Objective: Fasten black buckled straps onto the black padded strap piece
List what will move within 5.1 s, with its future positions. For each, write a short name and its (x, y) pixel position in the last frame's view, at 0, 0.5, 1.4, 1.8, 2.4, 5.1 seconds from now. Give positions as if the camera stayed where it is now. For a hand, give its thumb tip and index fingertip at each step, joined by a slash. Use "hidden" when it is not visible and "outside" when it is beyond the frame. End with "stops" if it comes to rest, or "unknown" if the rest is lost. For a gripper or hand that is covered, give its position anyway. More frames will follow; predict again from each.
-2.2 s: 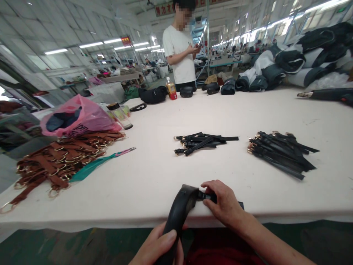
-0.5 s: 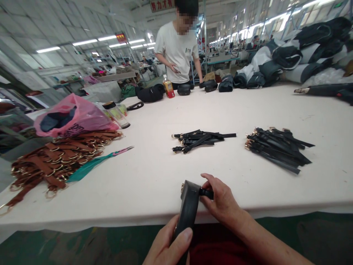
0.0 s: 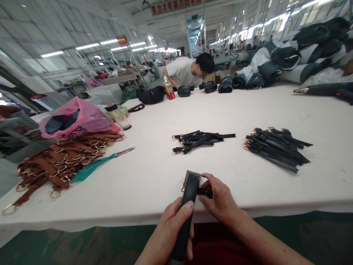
black padded strap piece: (186, 208) (183, 214) (169, 212) (168, 215) (166, 216) hidden
black buckled strap: (207, 193) (207, 194) (206, 193) (203, 192) (199, 190) hidden
left hand: (192, 199)/(194, 209) (184, 218)/(187, 215) (174, 205)/(175, 231) (170, 210)/(177, 226) (168, 210)/(174, 232) unknown
right hand: (205, 197)/(201, 176) (205, 197)/(201, 178) (205, 197)/(201, 183) (206, 195)/(203, 192) (197, 192)/(196, 189) (173, 190)/(174, 193)

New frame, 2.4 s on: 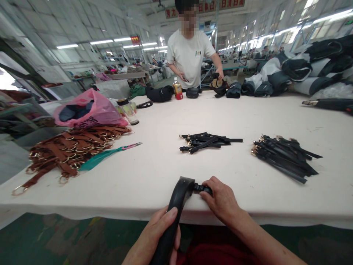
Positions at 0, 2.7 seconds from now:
right hand: (204, 192)/(202, 189) (181, 187)/(182, 190)

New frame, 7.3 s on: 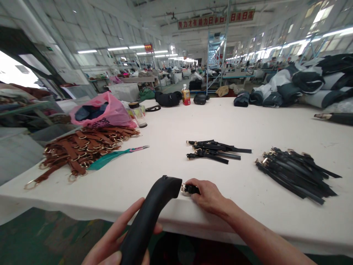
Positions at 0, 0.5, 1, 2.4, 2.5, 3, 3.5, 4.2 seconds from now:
black padded strap piece: hidden (172, 219) (177, 219) (175, 226) (176, 225) (179, 221) (181, 214) (176, 221)
black buckled strap: (195, 190) (203, 197) (208, 196) (199, 196) (200, 196) (208, 198) stops
right hand: (197, 196)/(184, 186) (199, 198)/(198, 197) (207, 200)/(204, 197) (197, 184)/(199, 186) (199, 183)/(200, 186) (206, 200)/(200, 186) (205, 200)/(205, 197) (206, 200)/(206, 198)

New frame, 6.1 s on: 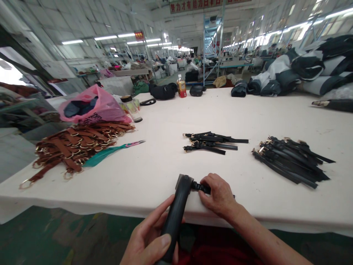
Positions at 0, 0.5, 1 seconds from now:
black padded strap piece: (176, 211) (178, 211) (196, 210)
left hand: (170, 232)/(174, 198) (169, 240)/(173, 201) (193, 248)/(193, 206)

